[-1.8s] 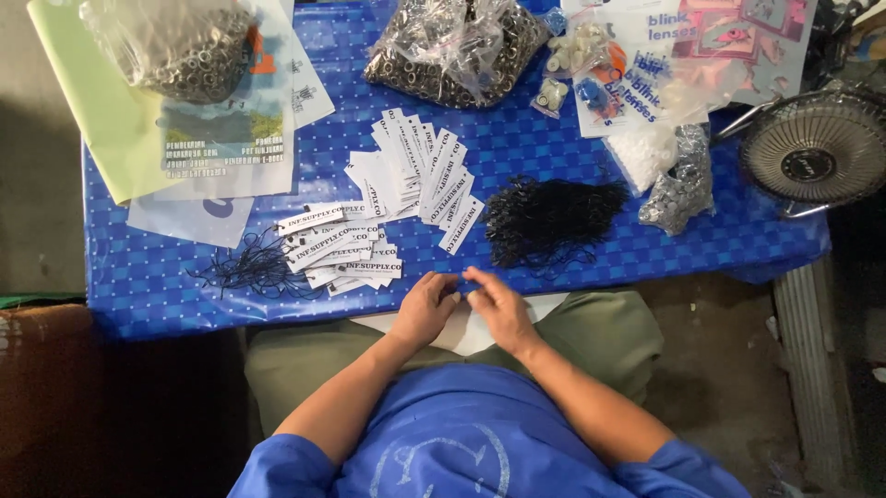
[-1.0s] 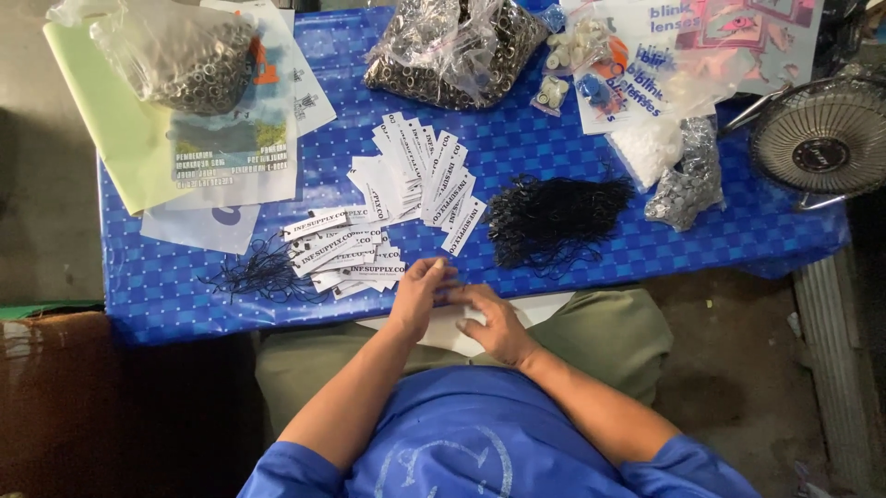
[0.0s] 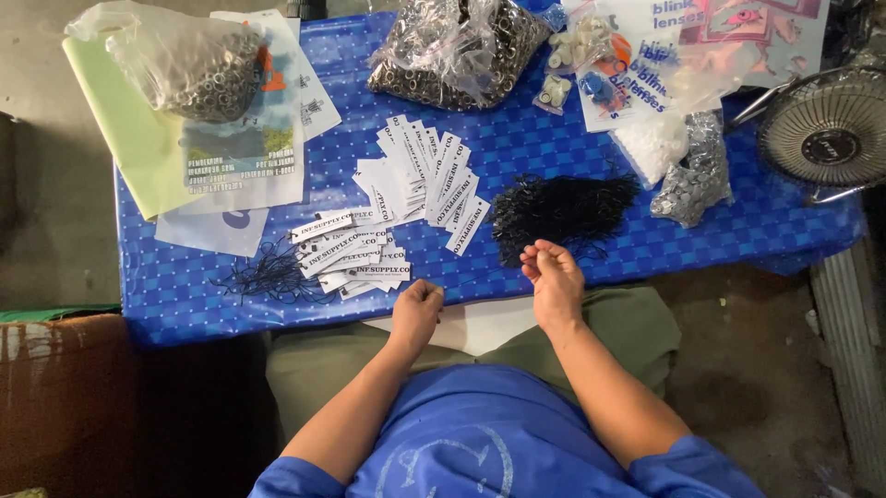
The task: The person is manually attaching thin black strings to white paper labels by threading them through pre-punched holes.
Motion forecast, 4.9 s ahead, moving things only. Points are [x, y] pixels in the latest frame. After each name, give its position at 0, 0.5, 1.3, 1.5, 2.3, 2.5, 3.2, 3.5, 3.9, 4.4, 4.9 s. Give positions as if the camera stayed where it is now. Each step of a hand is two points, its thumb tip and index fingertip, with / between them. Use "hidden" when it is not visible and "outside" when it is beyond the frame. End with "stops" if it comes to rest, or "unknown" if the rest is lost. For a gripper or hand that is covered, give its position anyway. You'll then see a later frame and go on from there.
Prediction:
white paper label: [468, 225] [468, 225] [469, 224] [463, 235] [463, 315] [461, 310] [471, 303] [477, 322] [478, 323] [473, 310] [471, 313]
thin black string: [485, 274] [490, 272] [494, 284] [493, 281] [467, 288] [468, 285] [463, 281] [465, 283] [462, 282] [463, 289] [461, 290]
left hand: [438, 291]/[443, 302] [444, 297]/[443, 301] [461, 248]/[444, 248] [454, 257]/[442, 263] [463, 303]/[470, 279] [458, 300]/[457, 284] [474, 311]/[475, 297] [480, 315]/[478, 295] [462, 295]/[466, 303] [466, 300]/[469, 302] [463, 299]/[461, 305]
right hand: [542, 253]/[538, 244] [546, 247]/[548, 238] [489, 280]/[491, 281] [489, 273]/[489, 277] [467, 301]/[469, 304] [473, 294]/[479, 298] [479, 296]/[481, 302] [484, 295]/[486, 301] [471, 302]/[475, 309] [474, 307]/[469, 307] [472, 308]/[467, 309]

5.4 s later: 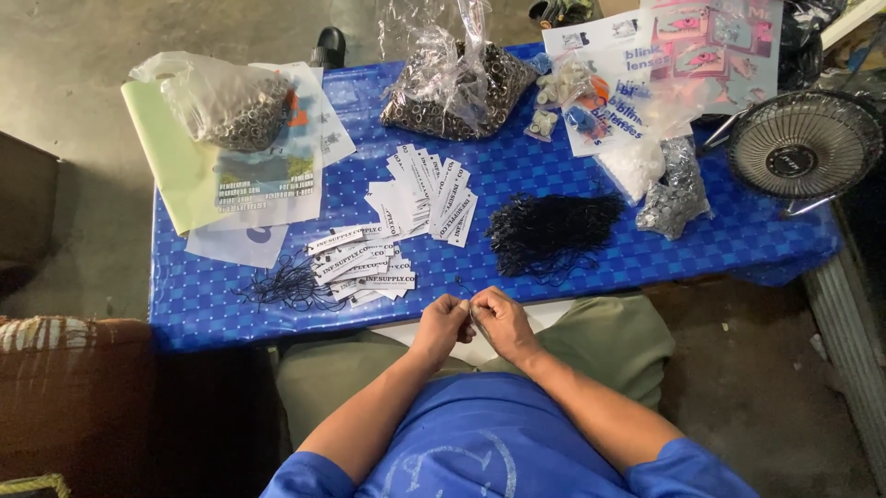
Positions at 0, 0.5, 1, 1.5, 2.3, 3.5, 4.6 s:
white paper label: [478, 324] [470, 318] [491, 293] [483, 302] [380, 254] [356, 255] [356, 255]
white paper label: [464, 220] [464, 220] [464, 220] [464, 220] [464, 220] [464, 220] [471, 280]
thin black string: [464, 295] [460, 300] [451, 287] [433, 287] [287, 265] hidden hidden
left hand: [465, 302]/[468, 310] [459, 298]/[466, 308] [410, 275]/[418, 280] [370, 272]/[374, 277] [248, 272]/[246, 274] [460, 310]/[461, 287] [446, 294]/[450, 284]
right hand: [475, 307]/[474, 314] [463, 313]/[464, 311] [477, 301]/[483, 281] [467, 309]/[473, 288] [389, 266]/[390, 251] [459, 274]/[456, 254] [475, 302]/[480, 306]

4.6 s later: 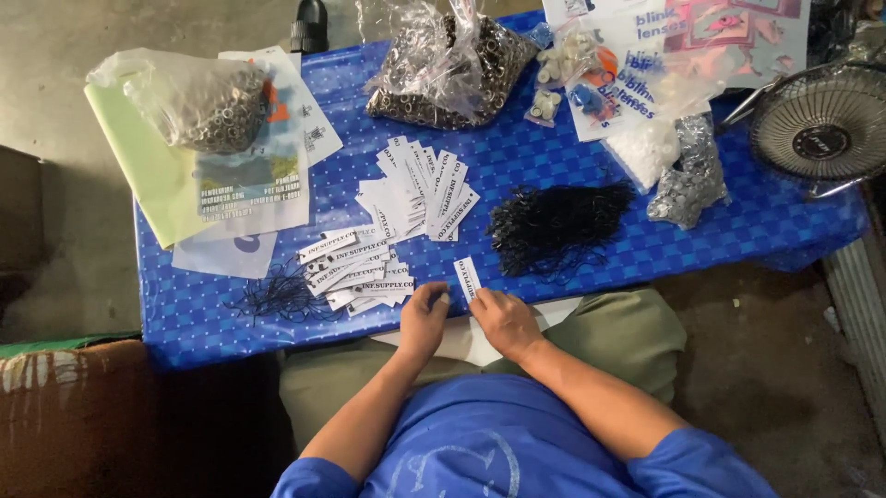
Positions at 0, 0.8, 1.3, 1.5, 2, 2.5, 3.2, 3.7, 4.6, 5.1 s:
white paper label: [469, 282] [448, 296] [449, 273] stops
thin black string: hidden [528, 265] [513, 270] [482, 290] [467, 298] [477, 296] [467, 308] [479, 297] [487, 286] [509, 277]
left hand: [443, 301]/[447, 289] [440, 286]/[441, 282] [453, 287]/[439, 257] [480, 285]/[486, 278] [466, 299]/[463, 284] [469, 316]/[464, 310] [464, 310]/[459, 302] [466, 318]/[464, 316] [453, 313]/[452, 309] [464, 283]/[437, 270]
right hand: [474, 306]/[480, 310] [533, 269]/[530, 266] [513, 273]/[517, 278] [487, 291]/[489, 298] [462, 320]/[471, 326] [502, 278]/[495, 279] [474, 297]/[465, 306] [509, 273]/[503, 275] [526, 265]/[522, 259] [519, 264]/[513, 264]

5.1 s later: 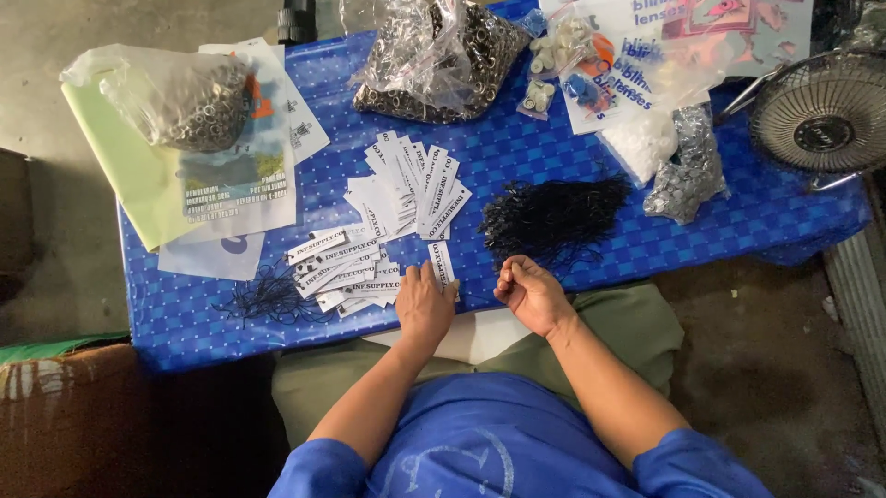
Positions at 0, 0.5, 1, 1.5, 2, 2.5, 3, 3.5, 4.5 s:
white paper label: [443, 268] [449, 279] [447, 276] [459, 315] [436, 298] [443, 311] stops
thin black string: [503, 277] [521, 270] [500, 285] [472, 323] [464, 324] [455, 287] [454, 289] [459, 286] [455, 297]
left hand: [456, 283]/[429, 269] [457, 293]/[447, 278] [431, 301]/[442, 288] [436, 309]/[454, 289] [432, 289]/[429, 273] [443, 295]/[445, 279] [447, 300]/[450, 284] [450, 303]/[453, 287] [445, 310]/[451, 303]
right hand: [512, 263]/[506, 263] [540, 251]/[534, 255] [505, 272]/[502, 278] [468, 313]/[470, 315] [469, 306]/[467, 309] [454, 286]/[452, 279] [459, 284]/[458, 280] [463, 286]/[463, 275] [457, 301]/[457, 289]

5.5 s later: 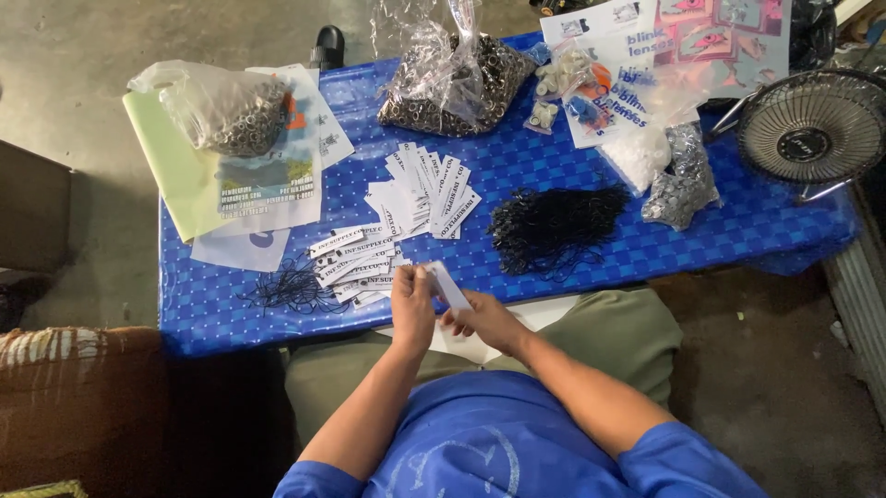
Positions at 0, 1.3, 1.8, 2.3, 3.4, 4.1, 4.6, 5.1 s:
white paper label: [448, 288] [467, 276] [467, 277] [453, 268] [361, 234] stops
thin black string: [419, 274] [434, 278] [436, 286] [415, 286] hidden hidden hidden hidden
left hand: [419, 270]/[427, 274] [430, 274]/[442, 280] [436, 290]/[442, 287] [427, 286]/[430, 291] [416, 276]/[412, 258] [454, 314]/[453, 293] [454, 314]/[453, 295] [461, 311]/[466, 286]
right hand: [452, 312]/[443, 309] [481, 285]/[473, 265] [488, 278]/[473, 263] [481, 276]/[477, 253] [455, 269]/[448, 231] [501, 294]/[503, 272] [499, 309]/[503, 279] [502, 298]/[499, 268]

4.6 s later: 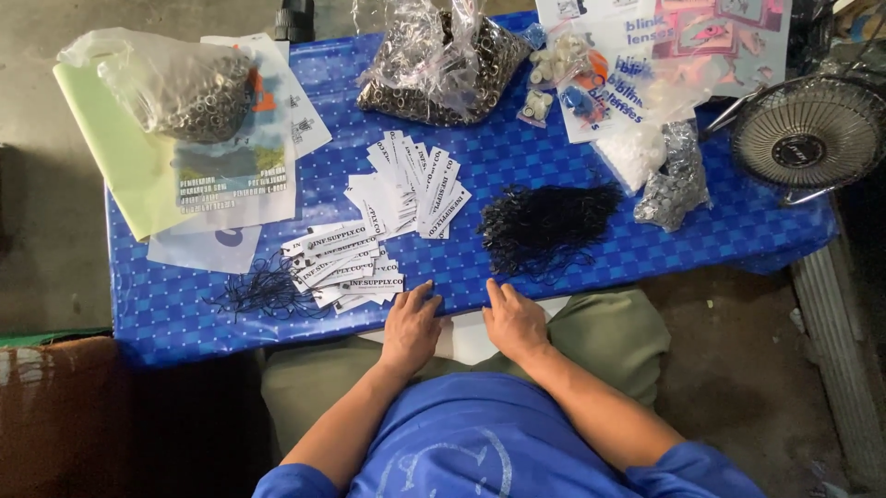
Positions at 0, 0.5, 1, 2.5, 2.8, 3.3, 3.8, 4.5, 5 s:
white paper label: [447, 213] [447, 213] [447, 213] [447, 213] [447, 213] [447, 213] [447, 213] [450, 209] [436, 257]
thin black string: hidden hidden [463, 309] [463, 290] [467, 290] [477, 279] [466, 284] stops
left hand: [440, 318]/[438, 299] [446, 315]/[452, 289] [458, 299]/[449, 302] [420, 325]/[416, 322] [421, 323]/[417, 322] [427, 289]/[417, 285] [438, 239]/[426, 231] [434, 231]/[424, 229] [425, 277]/[423, 272]
right hand: [485, 311]/[490, 280] [489, 302]/[487, 270] [471, 314]/[467, 314] [512, 266]/[502, 264] [511, 267]/[505, 263] [475, 272]/[475, 280] [464, 285]/[467, 292] stops

